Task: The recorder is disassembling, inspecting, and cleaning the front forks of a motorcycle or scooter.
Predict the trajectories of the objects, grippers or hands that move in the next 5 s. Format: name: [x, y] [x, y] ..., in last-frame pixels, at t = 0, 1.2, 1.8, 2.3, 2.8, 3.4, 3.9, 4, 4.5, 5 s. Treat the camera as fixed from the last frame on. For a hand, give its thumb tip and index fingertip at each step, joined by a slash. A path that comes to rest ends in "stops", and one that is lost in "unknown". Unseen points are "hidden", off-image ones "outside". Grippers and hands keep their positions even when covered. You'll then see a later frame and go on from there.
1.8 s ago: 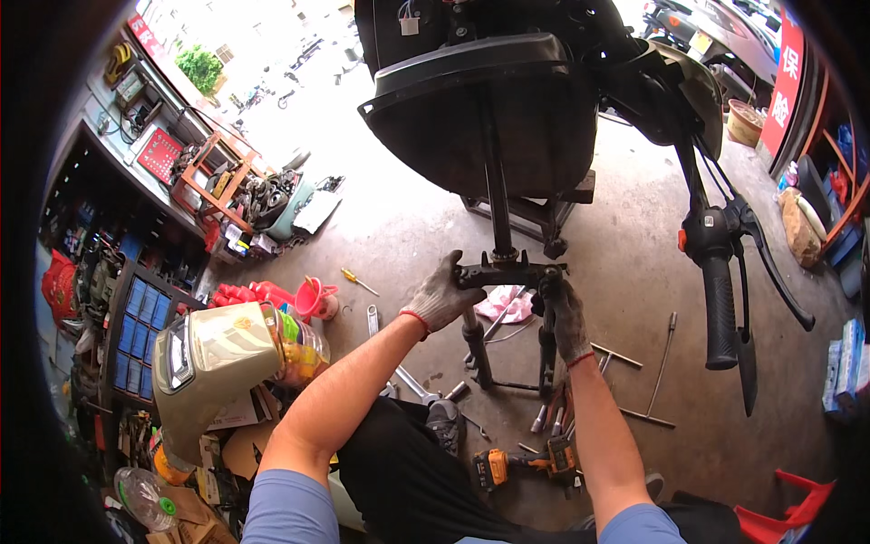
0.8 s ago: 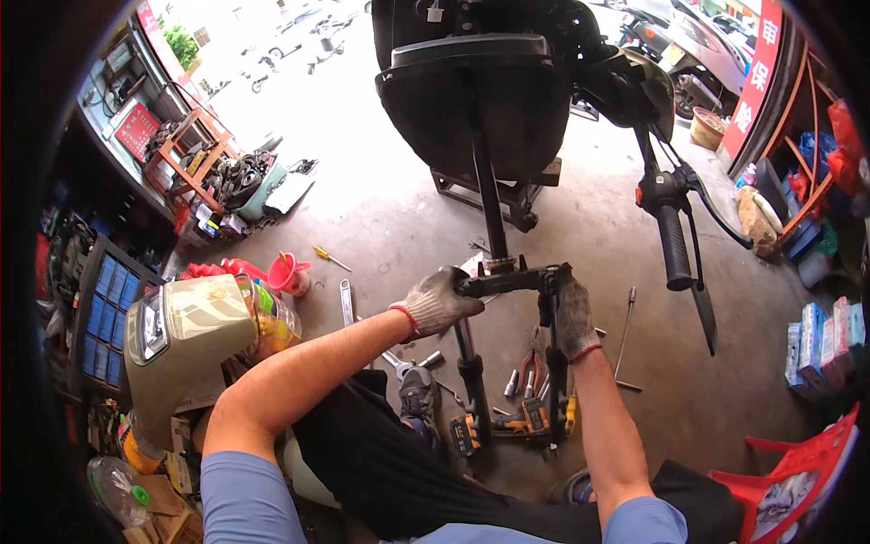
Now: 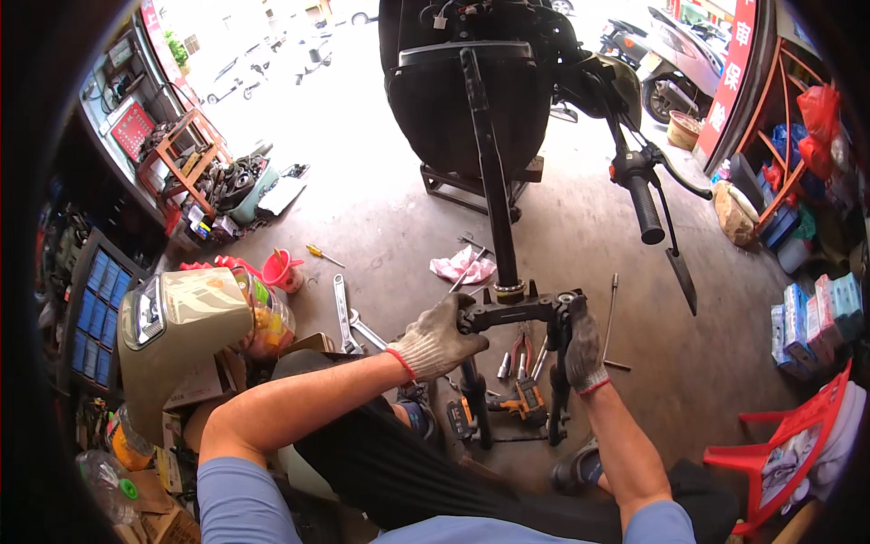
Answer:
black front fork assembly: [513, 311] [484, 262] [483, 264] [494, 276] [486, 275] [484, 271] [485, 271] [483, 269] [479, 251] [478, 249]
steering ball bearing ring: [510, 290] [480, 247] [481, 248] [493, 263] [485, 260] [482, 258] [484, 256] [483, 255] [476, 236] [475, 235]
left hand: [484, 342]/[460, 305] [460, 294]/[440, 256] [409, 289]/[414, 271] [420, 284]/[423, 270] [419, 281]/[423, 270] [421, 280]/[425, 269] [430, 271]/[433, 269] [434, 261]/[440, 265] [447, 269]/[445, 250] [445, 265]/[442, 252]
right hand: [573, 300]/[554, 315] [541, 237]/[513, 252] [541, 240]/[513, 254] [549, 254]/[522, 263] [548, 249]/[520, 258] [545, 248]/[518, 259] [546, 247]/[518, 257] [545, 246]/[517, 256] [549, 239]/[526, 234] [542, 238]/[528, 231]

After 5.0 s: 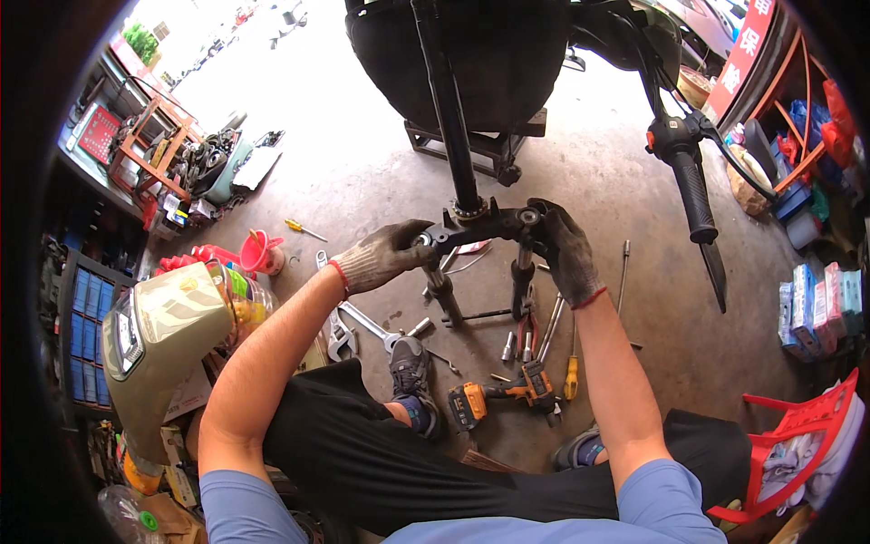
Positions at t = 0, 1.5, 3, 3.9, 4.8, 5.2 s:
black front fork assembly: [473, 227] [470, 216] [474, 235] [452, 274] [466, 270] [457, 293]
steering ball bearing ring: [469, 209] [465, 200] [469, 220] [453, 258] [471, 248] [465, 272]
left hand: [434, 253]/[430, 230] [431, 244]/[424, 220] [441, 277]/[434, 236] [426, 306]/[450, 279] [400, 284]/[409, 271] [412, 276]/[417, 264]
right hand: [552, 212]/[533, 203] [538, 209]/[525, 200] [547, 218]/[537, 210] outside outside outside

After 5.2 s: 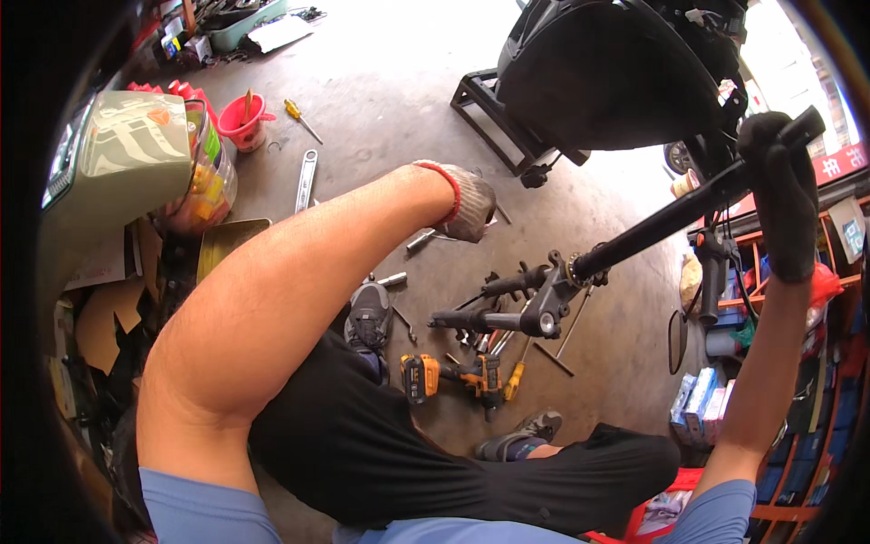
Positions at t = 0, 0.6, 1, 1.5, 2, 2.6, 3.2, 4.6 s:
black front fork assembly: [561, 283] [575, 323] [582, 338] [584, 342] [583, 343] [583, 346] [578, 332] [614, 306]
steering ball bearing ring: [580, 269] [590, 315] [595, 333] [598, 338] [598, 340] [597, 341] [593, 326] [616, 289]
left hand: [468, 235]/[465, 223] [482, 234]/[483, 223] [500, 240]/[507, 225] [504, 243]/[510, 225] [505, 244]/[510, 227] [506, 244]/[514, 228] [504, 239]/[510, 224] [504, 221]/[507, 204]
right hand: [778, 147]/[752, 121] [811, 296]/[804, 271] [811, 337]/[806, 315] [799, 370]/[799, 334] [798, 372]/[795, 339] [796, 376]/[796, 342] [822, 318]/[811, 284] [708, 88]/[707, 85]

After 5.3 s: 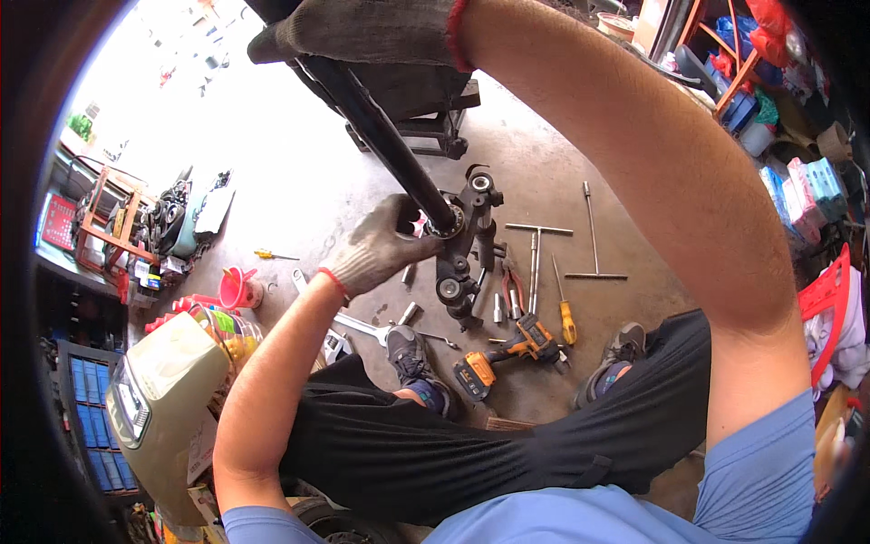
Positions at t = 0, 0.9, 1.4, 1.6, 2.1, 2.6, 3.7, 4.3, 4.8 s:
black front fork assembly: [459, 230] [443, 233] [439, 235] [442, 232] [444, 240] [444, 242] [494, 218] [492, 227] [487, 230]
yellow metal parts tray: [258, 383] [258, 383] [258, 383] [258, 383] [258, 383] [258, 383] [258, 383] [282, 405] [270, 413]
steering ball bearing ring: [446, 222] [430, 229] [429, 231] [429, 229] [431, 230] [428, 233] [491, 192] [490, 201] [486, 205]
left hand: [432, 246]/[408, 215] [441, 250]/[424, 232] [436, 247]/[422, 230] [438, 245]/[423, 228] [436, 251]/[410, 225] [437, 249]/[409, 230] [277, 367]/[269, 366] [325, 405]/[326, 409] [310, 398]/[312, 402]
right hand: [276, 42]/[304, 35] [257, 55]/[270, 50] [258, 60]/[272, 55] [258, 59]/[285, 53] [481, 205]/[475, 201] [480, 219]/[477, 212] [507, 180]/[489, 167] [510, 189]/[491, 177] [508, 190]/[487, 174]

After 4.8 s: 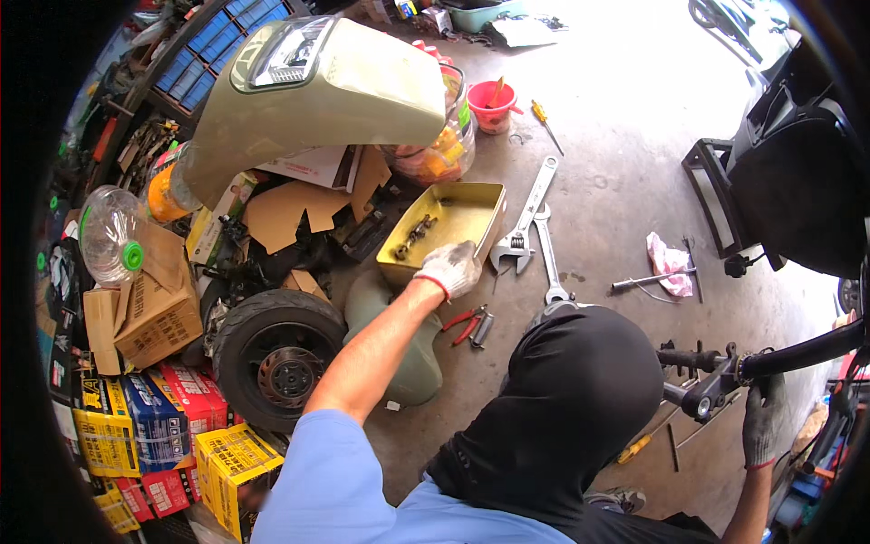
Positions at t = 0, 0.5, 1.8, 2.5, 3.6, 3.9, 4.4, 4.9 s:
yellow metal parts tray: [442, 231] [461, 237] hidden hidden hidden hidden hidden hidden
left hand: [477, 260]/[468, 260] [497, 268]/[488, 269] [730, 368]/[728, 331] [728, 352]/[722, 338] [730, 349]/[726, 342] [729, 351]/[726, 343] [729, 347]/[726, 343] [738, 348]/[729, 346]
right hand: [760, 384]/[766, 358] [757, 392]/[765, 362] [745, 382]/[748, 357] [747, 394]/[739, 372] [744, 399]/[737, 371] [753, 396]/[746, 373] stops

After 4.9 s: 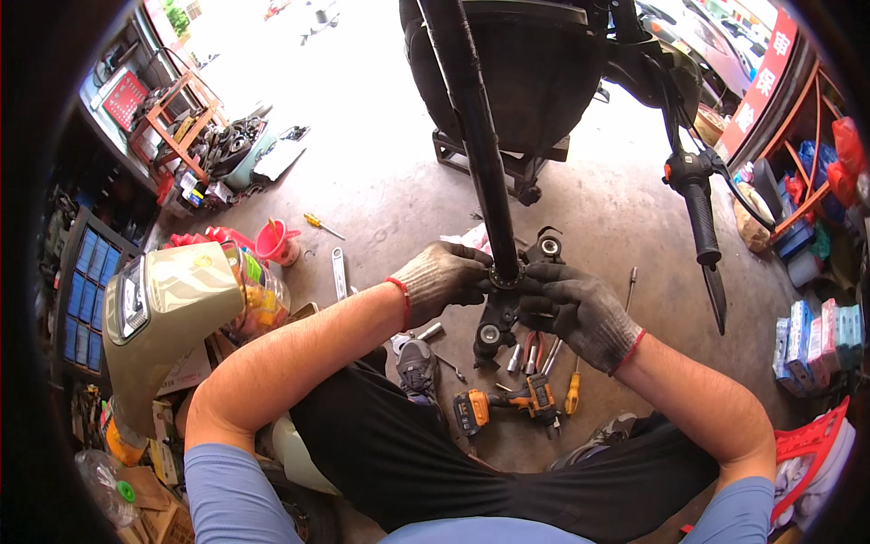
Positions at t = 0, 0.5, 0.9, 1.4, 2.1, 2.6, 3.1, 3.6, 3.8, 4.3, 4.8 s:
steering ball bearing ring: [506, 277] [506, 276] [505, 275] [504, 274] [502, 267] [505, 267] [508, 266] [507, 262] [503, 245] [484, 111] outside
left hand: [492, 268]/[497, 271] [492, 267]/[496, 270] [493, 266]/[496, 270] [495, 266]/[497, 271] [510, 285]/[505, 256] [512, 282]/[501, 262] [511, 283]/[504, 259] [513, 281]/[501, 258] [512, 266]/[496, 239] [494, 150]/[478, 123] outside
right hand: [545, 285]/[529, 269] [547, 306]/[525, 285] [537, 281]/[524, 270] [520, 260]/[515, 258] [516, 258]/[511, 257] [537, 270]/[518, 244] [540, 272]/[523, 249] stops

